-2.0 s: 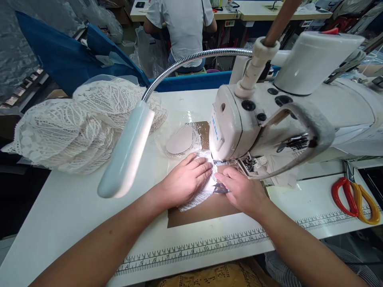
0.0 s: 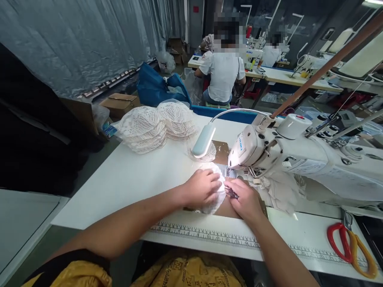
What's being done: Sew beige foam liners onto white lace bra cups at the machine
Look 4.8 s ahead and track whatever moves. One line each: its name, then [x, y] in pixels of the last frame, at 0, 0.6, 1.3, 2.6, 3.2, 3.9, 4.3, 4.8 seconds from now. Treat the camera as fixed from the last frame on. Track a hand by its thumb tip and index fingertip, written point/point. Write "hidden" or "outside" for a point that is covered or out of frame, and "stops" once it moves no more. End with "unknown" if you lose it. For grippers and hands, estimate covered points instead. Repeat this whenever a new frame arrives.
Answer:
white lace bra cup with beige liner: [211, 188] [211, 214] [212, 220] [236, 219] [238, 223] stops
white lace bra cup with beige liner: [200, 149] [200, 149] [200, 149] [202, 190] [204, 205] [204, 203] [203, 206] [203, 210]
black thread snips: [231, 193] [234, 194] [224, 191] [228, 182] [226, 184] [220, 184] [217, 184] [216, 186]
left hand: [218, 197]/[221, 188] [223, 195]/[218, 197] unknown
right hand: [234, 193]/[222, 185] [224, 193]/[220, 178] [224, 195]/[222, 192] [220, 186]/[219, 182] [216, 185]/[220, 191] [227, 180]/[222, 180] [218, 187]/[216, 185] [218, 190]/[218, 188]

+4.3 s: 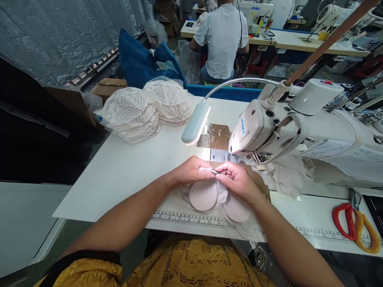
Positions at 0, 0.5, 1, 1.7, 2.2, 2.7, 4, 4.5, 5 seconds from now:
white lace bra cup with beige liner: [238, 207] [238, 207] [238, 207] [238, 207] [238, 208] [181, 193] hidden hidden hidden
white lace bra cup with beige liner: [203, 193] [202, 197] [201, 201] [199, 218] [199, 211] [130, 195] [135, 112] hidden hidden
black thread snips: [215, 171] [214, 174] [213, 178] [212, 184] [254, 198] [187, 173] [273, 180] [319, 181] [319, 194]
left hand: [217, 176]/[217, 178] [218, 181]/[203, 183] [216, 183]/[215, 182] [218, 193]/[206, 195] [204, 196]/[203, 194] [133, 176]/[136, 177] [136, 94]/[130, 89] unknown

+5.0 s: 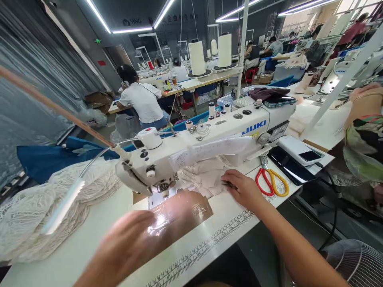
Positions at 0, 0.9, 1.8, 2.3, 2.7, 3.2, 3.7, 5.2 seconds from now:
black thread snips: [229, 184] [225, 204] stops
white lace bra cup with beige liner: hidden hidden [194, 228] [170, 249] [157, 273] outside outside outside
white lace bra cup with beige liner: hidden hidden [185, 229] [169, 249] [80, 276] [66, 282] stops
left hand: [140, 241]/[153, 221] [203, 157]/[202, 154] [179, 229]/[184, 226] [137, 243]/[151, 237] [70, 267]/[58, 253] outside outside/[140, 277] outside
right hand: [230, 186]/[220, 179] [229, 196]/[214, 184] [215, 210]/[208, 206] [174, 239]/[172, 234] unknown

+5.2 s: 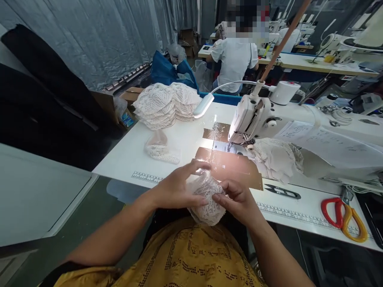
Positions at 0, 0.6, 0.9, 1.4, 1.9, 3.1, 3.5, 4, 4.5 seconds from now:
white lace bra cup with beige liner: [206, 199] [208, 192] [208, 190] [216, 182] [206, 141] [213, 155] [213, 152] [211, 151] [192, 155]
left hand: [204, 201]/[210, 174] [208, 179]/[207, 182] [211, 172]/[207, 182] [220, 171]/[215, 176] [210, 141]/[206, 146] [224, 152]/[227, 152] [223, 149]/[228, 147] [217, 152]/[219, 145] [143, 143]/[145, 147]
right hand: [215, 196]/[217, 198] [212, 178]/[214, 184] [213, 174]/[214, 175] [220, 168]/[222, 174] [242, 160]/[238, 162] [235, 159]/[227, 156] [235, 162]/[226, 155] [232, 159]/[226, 154] [228, 160]/[224, 156]

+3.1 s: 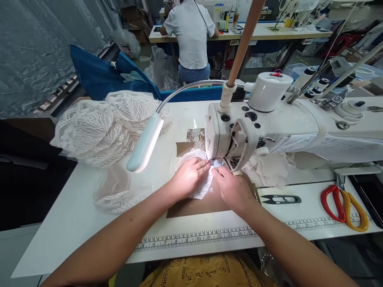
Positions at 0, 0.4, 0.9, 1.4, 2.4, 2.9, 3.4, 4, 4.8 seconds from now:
white lace bra cup with beige liner: [197, 174] [197, 170] [193, 171] [170, 188] [136, 193] [106, 206] stops
white lace bra cup with beige liner: [120, 191] [120, 191] [120, 191] [115, 203] [162, 224] [195, 239] [202, 261] [199, 236] [210, 233]
left hand: [209, 173]/[213, 170] [207, 170]/[212, 163] [200, 177]/[200, 163] [87, 204]/[95, 204] [149, 205]/[149, 189] [172, 242]/[181, 227] [187, 264]/[189, 198] [184, 218]/[186, 235] [170, 236]/[173, 226]
right hand: [224, 177]/[214, 173] [225, 179]/[212, 172] [221, 179]/[212, 172] [216, 185]/[210, 178] unknown

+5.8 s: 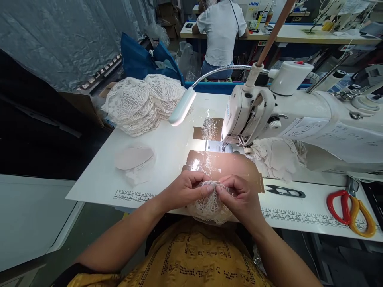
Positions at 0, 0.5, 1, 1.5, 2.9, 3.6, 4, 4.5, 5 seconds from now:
white lace bra cup with beige liner: [211, 203] [172, 143] [206, 153] [208, 151] [206, 145] [209, 177] [211, 176] [208, 169] [205, 165]
left hand: [215, 189]/[213, 194] [176, 139]/[173, 146] [224, 166]/[218, 171] [221, 156]/[224, 154] [211, 151]/[217, 145] [210, 169]/[218, 164] [218, 164]/[223, 159] [213, 159]/[222, 153] [214, 161]/[211, 167]
right hand: [218, 188]/[221, 193] [244, 173]/[243, 175] [231, 166]/[223, 168] [231, 163]/[221, 156] [232, 166]/[221, 161] [233, 164]/[223, 164] [231, 164]/[223, 160] [231, 162]/[223, 160] [237, 163]/[227, 161]

